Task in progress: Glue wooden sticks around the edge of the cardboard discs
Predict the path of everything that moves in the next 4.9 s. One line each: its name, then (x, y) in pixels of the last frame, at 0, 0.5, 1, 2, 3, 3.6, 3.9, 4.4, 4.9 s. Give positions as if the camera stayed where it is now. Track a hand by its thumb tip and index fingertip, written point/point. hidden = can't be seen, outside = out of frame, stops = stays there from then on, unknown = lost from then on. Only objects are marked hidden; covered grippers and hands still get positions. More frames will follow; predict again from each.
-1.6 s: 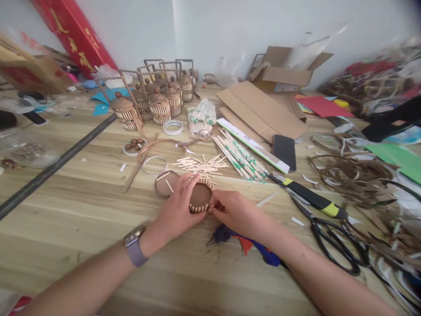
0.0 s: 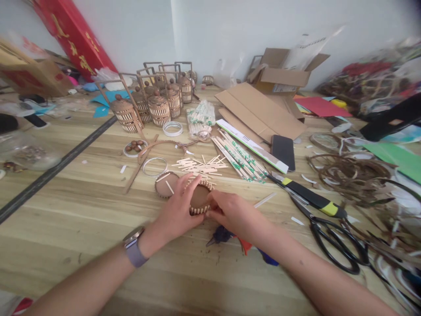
blue hot glue gun: (228, 235) (241, 226) (267, 194) (247, 217) (244, 218) (244, 218) (244, 218) (254, 211) (237, 223)
right hand: (212, 211)/(209, 208) (255, 245)/(255, 239) (264, 215)/(265, 209) (234, 223)/(228, 219) (232, 224)/(229, 221) (233, 224)/(231, 223) (232, 224)/(231, 221) (238, 217)/(236, 219) (238, 226)/(259, 243)

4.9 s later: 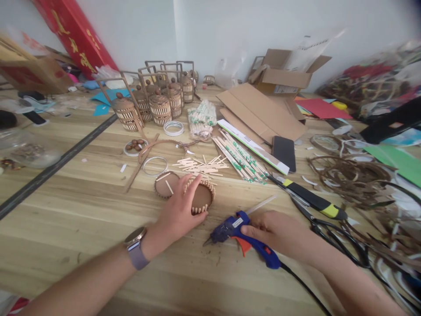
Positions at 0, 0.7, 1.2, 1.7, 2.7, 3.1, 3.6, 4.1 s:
short wooden stick: hidden (216, 172) (225, 182) (218, 204) hidden hidden hidden hidden
right hand: (239, 227)/(259, 244) (223, 178)/(219, 179) (233, 185)/(229, 188) (224, 201)/(218, 208) (208, 202)/(207, 204) (208, 203)/(207, 206) (208, 204)/(207, 206) (252, 238)/(259, 238)

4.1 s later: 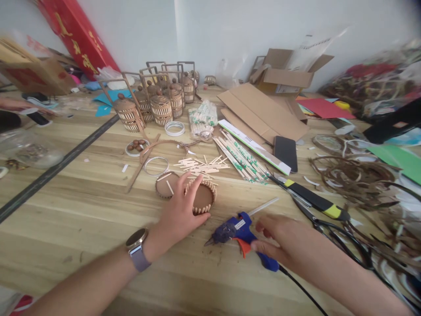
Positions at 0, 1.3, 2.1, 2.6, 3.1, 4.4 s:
blue hot glue gun: (241, 227) (252, 217) (249, 217) (248, 217) (248, 217) (252, 216)
right hand: (252, 238)/(260, 238) (238, 223)/(230, 216) stops

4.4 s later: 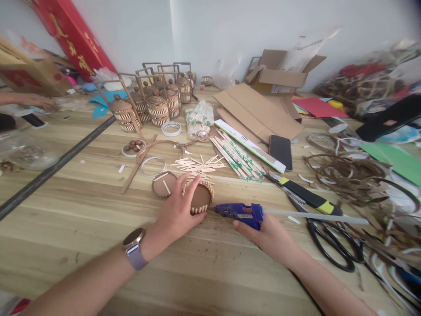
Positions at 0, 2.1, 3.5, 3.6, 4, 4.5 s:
blue hot glue gun: (247, 213) (239, 224) (240, 228) stops
short wooden stick: hidden hidden (219, 196) (215, 201) (210, 206) (209, 206)
right hand: (233, 219)/(227, 211) (244, 222)/(259, 231) (224, 196)/(217, 199) (221, 199)/(215, 204) (212, 201)/(210, 207) (210, 200)/(209, 205)

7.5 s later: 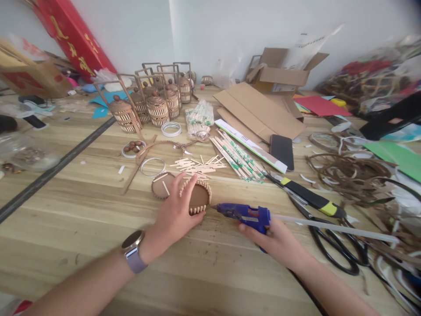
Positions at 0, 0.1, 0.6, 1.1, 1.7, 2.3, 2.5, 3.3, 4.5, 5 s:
blue hot glue gun: (252, 216) (250, 216) (244, 219) (243, 219) (243, 220) (243, 220) (243, 221) (239, 230) (240, 234) (240, 234)
short wooden stick: hidden hidden hidden hidden hidden hidden hidden hidden (225, 177) (209, 206)
right hand: (238, 223)/(234, 219) (237, 224)/(231, 219) (234, 225)/(229, 223) (233, 225)/(228, 221) (233, 225)/(228, 221) (233, 225)/(228, 222) (232, 225)/(228, 222) (243, 232)/(259, 244) (226, 180)/(217, 170) (212, 201)/(209, 207)

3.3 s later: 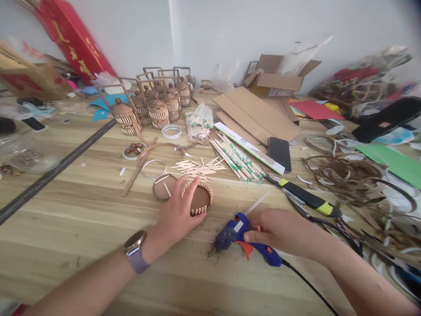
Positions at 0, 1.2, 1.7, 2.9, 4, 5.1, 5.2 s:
blue hot glue gun: (240, 229) (241, 233) (241, 233) (241, 233) (241, 231) (251, 217) (250, 217)
short wooden stick: hidden (225, 179) (210, 207) (208, 208) hidden hidden hidden
right hand: (244, 232)/(259, 244) (226, 181)/(217, 172) (213, 202)/(211, 207) (211, 197)/(208, 203) (257, 250)/(254, 245) (237, 225)/(231, 217) (237, 225)/(230, 217)

